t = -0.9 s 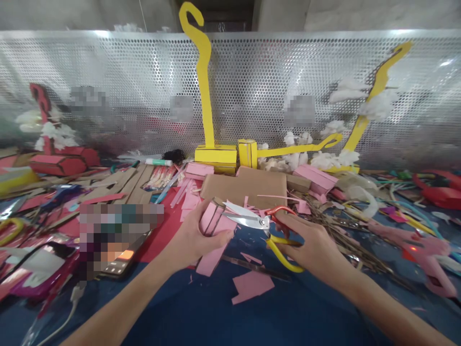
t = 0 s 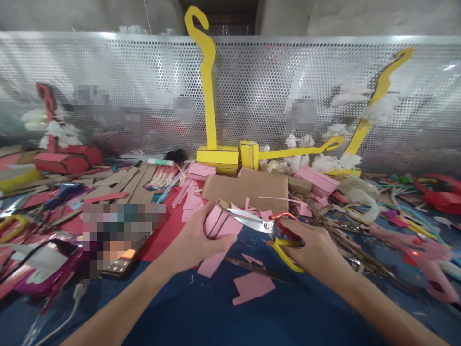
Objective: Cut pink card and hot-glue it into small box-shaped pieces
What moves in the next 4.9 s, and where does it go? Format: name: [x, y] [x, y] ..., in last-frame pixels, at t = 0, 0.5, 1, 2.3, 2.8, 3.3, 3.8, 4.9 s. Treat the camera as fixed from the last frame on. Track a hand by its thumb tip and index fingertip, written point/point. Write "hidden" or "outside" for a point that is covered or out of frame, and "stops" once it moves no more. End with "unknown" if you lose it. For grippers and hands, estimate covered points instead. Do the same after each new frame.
scissors with red and yellow handles: [269, 229] [271, 226] [270, 227] [264, 226] [268, 226] [264, 232] [269, 226] [278, 215]
left hand: [236, 237]/[234, 203] [236, 234]/[235, 207] [238, 234]/[235, 205] [230, 221]/[233, 227] [220, 209]/[221, 216] [234, 227]/[229, 239] [205, 196]/[207, 210] [232, 228]/[230, 204]
right hand: [277, 240]/[276, 229] [272, 238]/[277, 225] [275, 239]/[274, 219] [271, 236]/[277, 217] [277, 232]/[283, 215] [271, 238]/[277, 222] [276, 233]/[281, 217] [279, 226]/[286, 209]

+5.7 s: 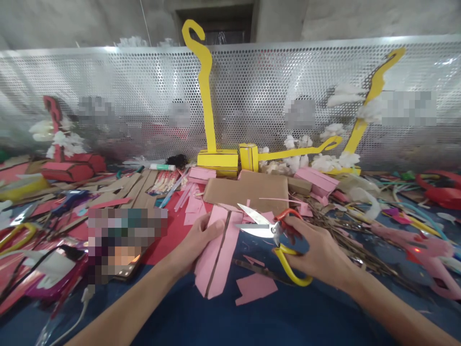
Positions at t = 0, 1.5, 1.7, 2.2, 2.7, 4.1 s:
pink card box: [217, 252] [211, 261] [211, 261] [208, 266] [205, 272] [200, 278]
scissors with red and yellow handles: [274, 233] [270, 244] [269, 244] [268, 244] [268, 243] [267, 251]
left hand: [225, 220]/[232, 219] [214, 211]/[241, 222] [214, 211]/[240, 221] [215, 212]/[240, 241] [232, 232]/[225, 268] [225, 255]/[232, 269]
right hand: [281, 246]/[283, 232] [281, 250]/[276, 233] [282, 253]/[275, 234] [283, 251]/[275, 238] [280, 248]/[276, 239] [283, 254]/[276, 248]

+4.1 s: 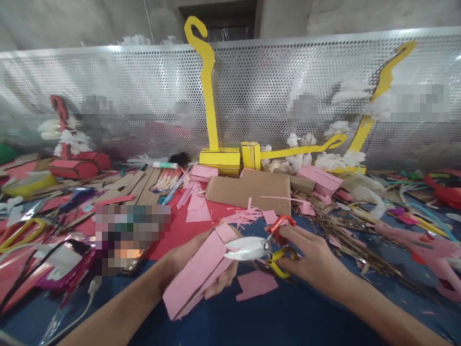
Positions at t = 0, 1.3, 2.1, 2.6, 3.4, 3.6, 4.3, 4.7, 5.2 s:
pink card box: [200, 272] [195, 274] [196, 272] [196, 272] [201, 270] [203, 270] [208, 256] [209, 251] [208, 249]
scissors with red and yellow handles: [268, 249] [266, 255] [269, 255] [268, 255] [266, 251] [270, 251] [270, 243] [270, 237] [278, 229]
left hand: [226, 251]/[233, 265] [210, 257]/[233, 262] [217, 248]/[230, 271] [219, 246]/[230, 272] [226, 227]/[233, 268] [222, 216]/[226, 272] [216, 207]/[234, 224] [214, 205]/[233, 218] [212, 201]/[230, 224]
right hand: [284, 252]/[277, 246] [283, 257]/[276, 250] [278, 262]/[270, 244] [281, 258]/[270, 242] [278, 254]/[271, 245] [279, 248]/[278, 246] [280, 251]/[275, 234] [281, 246]/[282, 244] [274, 245]/[281, 226]

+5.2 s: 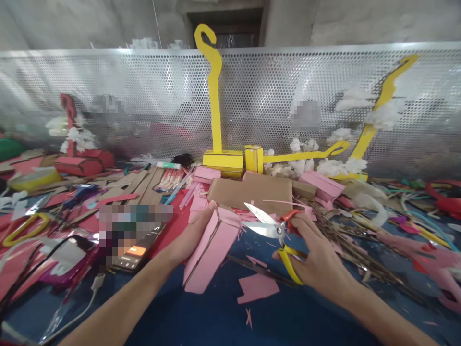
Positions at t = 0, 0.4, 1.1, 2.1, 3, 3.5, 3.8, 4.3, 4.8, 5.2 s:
pink card box: [212, 250] [217, 252] [227, 226] [226, 229] [230, 229] [234, 235] [233, 235] [234, 236] [232, 234] [227, 228]
scissors with red and yellow handles: [280, 233] [270, 233] [273, 237] [268, 248] [276, 237] [278, 238] stops
left hand: [216, 202]/[233, 226] [215, 202]/[235, 239] [235, 247]/[231, 209] [232, 255]/[230, 216] [235, 242]/[235, 215] [238, 247]/[239, 223] [237, 248]/[238, 222] [237, 249]/[240, 223] [236, 241]/[243, 225] [236, 240]/[240, 222]
right hand: [276, 249]/[284, 230] [275, 247]/[274, 229] [274, 255]/[286, 251] [273, 265]/[286, 265] [287, 250]/[278, 233] [294, 250]/[284, 236] [289, 246]/[284, 233] [289, 243]/[286, 238] [285, 244]/[281, 228] [292, 245]/[283, 229]

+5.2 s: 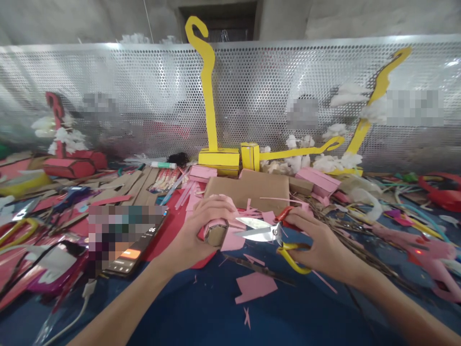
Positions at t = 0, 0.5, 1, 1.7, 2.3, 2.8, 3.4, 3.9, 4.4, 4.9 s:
pink card box: [223, 228] [223, 227] [213, 206] [219, 215] [219, 216] [222, 219] [224, 220] [225, 222] [220, 221] [217, 228]
scissors with red and yellow handles: [277, 234] [274, 239] [279, 215] [270, 221] stops
pink hot glue gun: [424, 247] [424, 247] [424, 247] [424, 247] [428, 242] [412, 232] [375, 227] [378, 217] [289, 195] [295, 201]
left hand: [233, 240]/[235, 222] [227, 238]/[234, 224] [225, 219]/[216, 196] [223, 219]/[211, 192] [228, 217]/[204, 193] [233, 226]/[216, 195] [234, 226]/[221, 198] [234, 225]/[216, 199] [219, 213]/[221, 198] [214, 217]/[218, 210]
right hand: [289, 242]/[280, 227] [289, 246]/[278, 233] [283, 225]/[283, 215] [422, 288]/[430, 290] [419, 255]/[443, 272] [407, 244]/[437, 266] [372, 238]/[403, 255] [381, 228]/[378, 242] [294, 204]/[294, 218] [295, 208]/[304, 232]

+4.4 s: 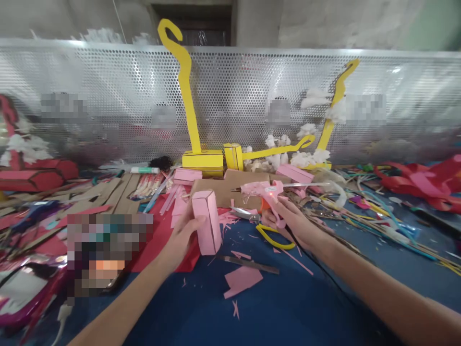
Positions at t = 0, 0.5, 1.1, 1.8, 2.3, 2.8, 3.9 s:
pink hot glue gun: [267, 192] [273, 197] [285, 223] [283, 222] [281, 222] [279, 219] [279, 216]
left hand: [205, 215]/[207, 200] [199, 219]/[204, 212] [215, 237]/[215, 208] [217, 238]/[216, 208] [216, 237]/[215, 209] stops
right hand: [272, 200]/[273, 213] [273, 204]/[282, 224] [283, 235]/[289, 253] [278, 235]/[280, 243] [277, 235]/[282, 246] [275, 231]/[288, 249] [276, 227]/[285, 248]

